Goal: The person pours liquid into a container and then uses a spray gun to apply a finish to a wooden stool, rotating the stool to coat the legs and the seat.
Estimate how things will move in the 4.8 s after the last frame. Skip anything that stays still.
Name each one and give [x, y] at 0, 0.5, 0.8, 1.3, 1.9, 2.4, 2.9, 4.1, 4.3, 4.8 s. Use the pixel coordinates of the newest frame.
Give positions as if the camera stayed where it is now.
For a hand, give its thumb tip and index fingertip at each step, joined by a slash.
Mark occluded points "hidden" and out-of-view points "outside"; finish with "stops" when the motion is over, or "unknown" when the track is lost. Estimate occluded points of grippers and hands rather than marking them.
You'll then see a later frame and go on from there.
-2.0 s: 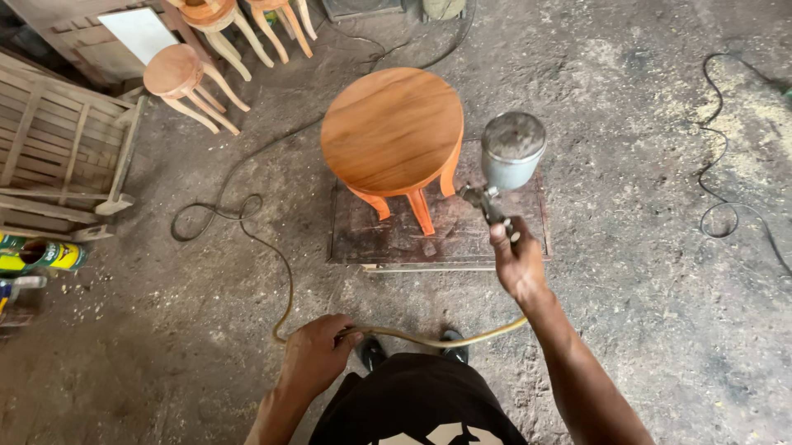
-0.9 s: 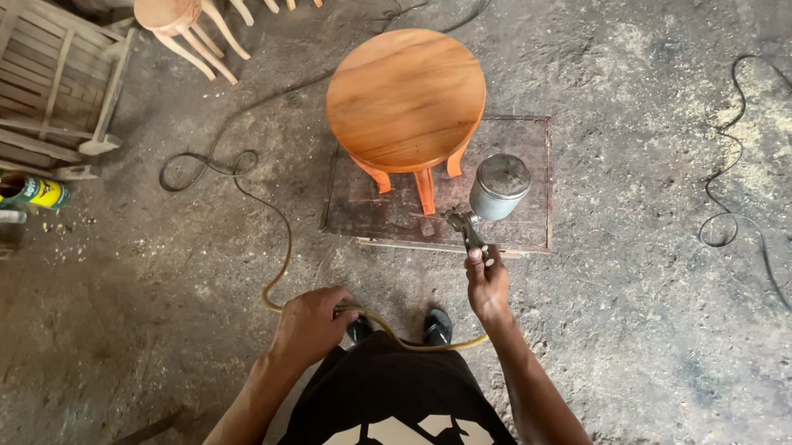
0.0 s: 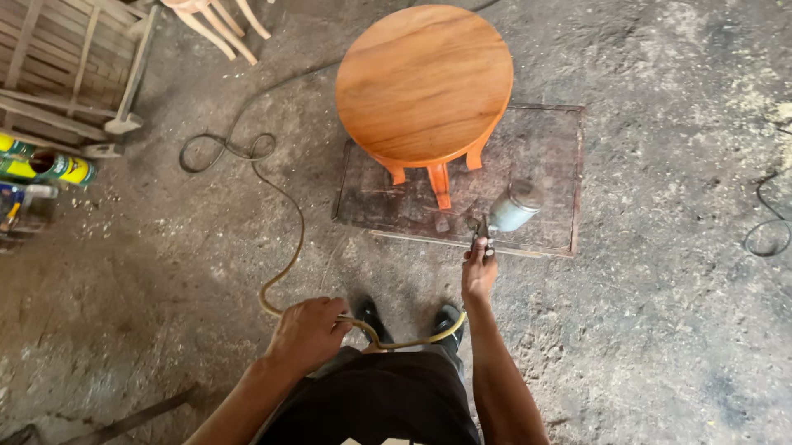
metal spray gun with paint cup: [500, 220] [538, 182] [514, 183] [516, 189] [548, 163] [545, 170] [593, 67] [539, 96] [534, 85] [530, 83]
long yellow air hose: [358, 323] [360, 311] [360, 313] [359, 314] [371, 302] [454, 286] [536, 289] [600, 241] [620, 215] [610, 216]
left hand: [348, 325]/[339, 317] [351, 315]/[342, 306] [356, 317]/[346, 310] [353, 317]/[346, 306] [362, 309]/[358, 292] [445, 285]/[437, 272] [539, 295]/[520, 287] [599, 248]/[576, 245] [618, 221]/[599, 220] [610, 217]/[588, 220]
right hand: [484, 236]/[471, 245] [512, 210]/[501, 215] [491, 205]/[482, 216] [499, 203]/[485, 215] [538, 188]/[517, 206] [535, 182]/[524, 204] [602, 111]/[585, 134] [585, 116]/[580, 129] [584, 102]/[577, 117] [562, 104]/[561, 116]

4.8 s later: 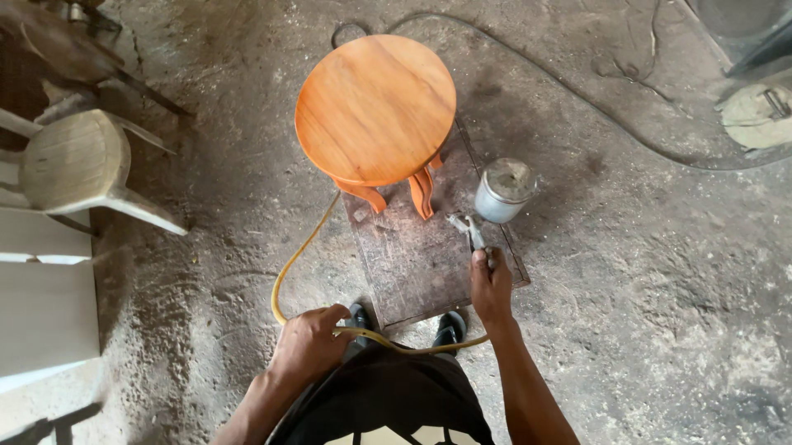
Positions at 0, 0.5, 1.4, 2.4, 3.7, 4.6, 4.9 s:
metal spray gun with paint cup: [491, 211] [472, 216] [475, 164] [440, 197] [423, 231] [390, 303] [452, 283]
long yellow air hose: [358, 331] [365, 325] [367, 318] [366, 322] [299, 340] [332, 327] [317, 328]
left hand: [353, 331]/[346, 315] [358, 326]/[349, 315] [357, 321]/[353, 313] [363, 327]/[357, 309] [300, 323]/[297, 317] [375, 372]/[396, 355] [370, 388]/[378, 339]
right hand: [479, 252]/[477, 260] [460, 239]/[456, 253] [458, 191]/[460, 200] [445, 255]/[449, 254] [394, 280]/[404, 271] [407, 354]/[409, 332] [443, 341]/[443, 318]

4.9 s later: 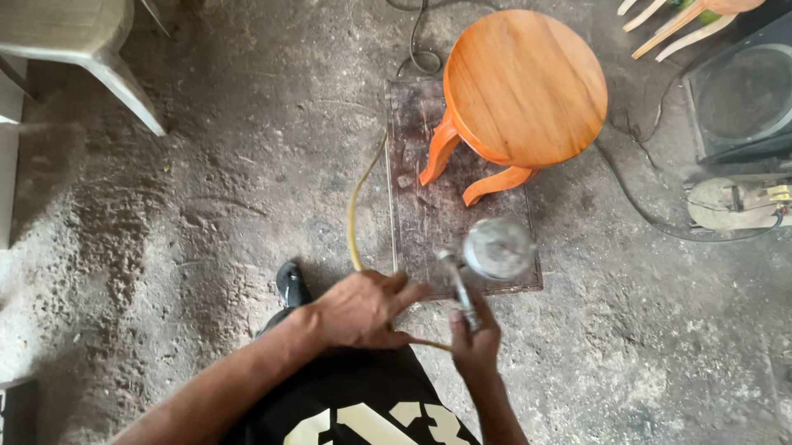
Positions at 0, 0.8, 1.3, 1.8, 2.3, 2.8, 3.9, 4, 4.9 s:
metal spray gun with paint cup: [481, 265] [494, 218] [482, 232] [451, 224] [510, 278] [483, 254] [433, 229] [434, 230] [431, 216]
long yellow air hose: [359, 266] [397, 303] [403, 302] [391, 301] [390, 293] [344, 254] [321, 105] [323, 105] [331, 94]
left hand: [403, 337]/[420, 293] [390, 301]/[384, 294] [395, 294]/[389, 292] [382, 300]/[390, 292] [374, 282]/[381, 278] [338, 249]/[341, 242] [321, 98]/[326, 94] [324, 98]/[328, 93] [339, 89]/[343, 83]
right hand: [458, 314]/[460, 294] [476, 261]/[480, 260] [465, 266]/[475, 258] [438, 255]/[448, 257] [471, 298]/[483, 293] [443, 271]/[447, 275] [402, 207]/[399, 222] [402, 204]/[400, 220] [401, 183]/[401, 206]

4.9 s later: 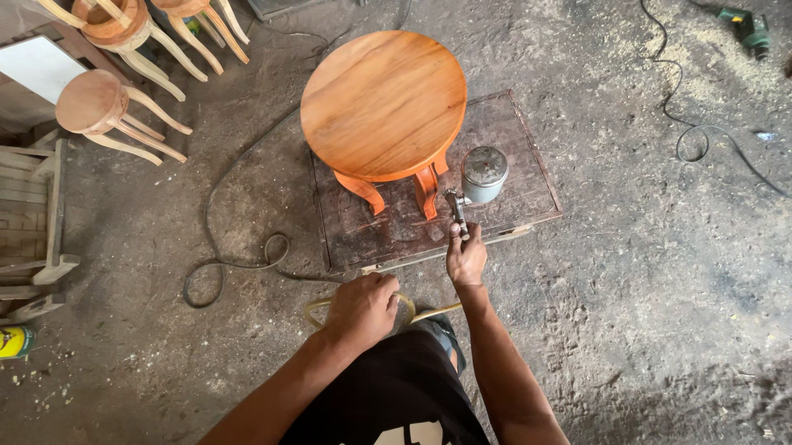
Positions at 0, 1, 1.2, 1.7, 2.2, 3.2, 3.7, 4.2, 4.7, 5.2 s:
metal spray gun with paint cup: [475, 189] [495, 217] [461, 232] [525, 215] [376, 240] [353, 222] [371, 261] [337, 261] [218, 252] [289, 251]
long yellow air hose: [406, 303] [378, 296] [376, 299] [345, 309] [259, 335] [227, 330] [235, 299] [216, 242] [204, 223] [211, 230]
left hand: [397, 296]/[390, 294] [368, 292]/[362, 285] [366, 294]/[361, 286] [338, 305]/[331, 296] [249, 335]/[247, 330] [224, 322]/[221, 324] [235, 290]/[235, 288] [218, 238]/[215, 233] [202, 221]/[207, 213] [209, 227]/[213, 222]
right hand: [453, 224]/[464, 225] [477, 276]/[480, 263] [448, 295]/[457, 278] [476, 269]/[492, 263] [348, 288]/[372, 285] [326, 258]/[347, 261] [338, 280]/[353, 286] [300, 266]/[311, 276] [180, 233]/[223, 247] [253, 245]/[274, 258]

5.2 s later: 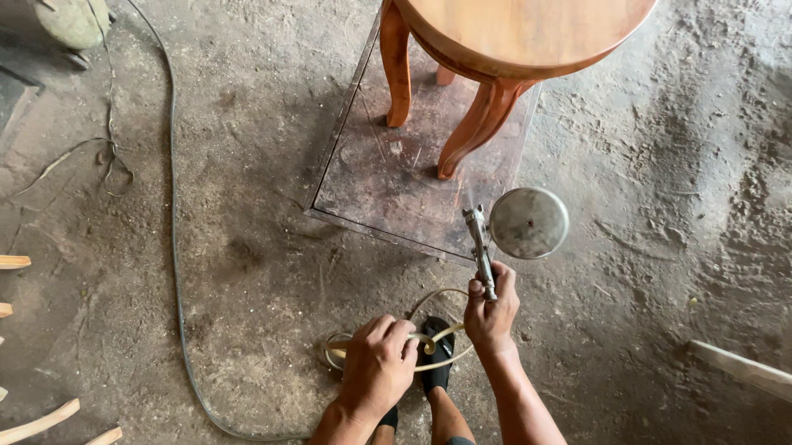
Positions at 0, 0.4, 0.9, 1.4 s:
metal spray gun with paint cup: [509, 232] [482, 223] [623, 281] [521, 239]
long yellow air hose: [421, 339] [423, 351] [429, 340] [430, 357]
right hand: [477, 278]/[489, 267] [463, 271]/[476, 267] [548, 331]/[553, 299] [493, 294]/[500, 286]

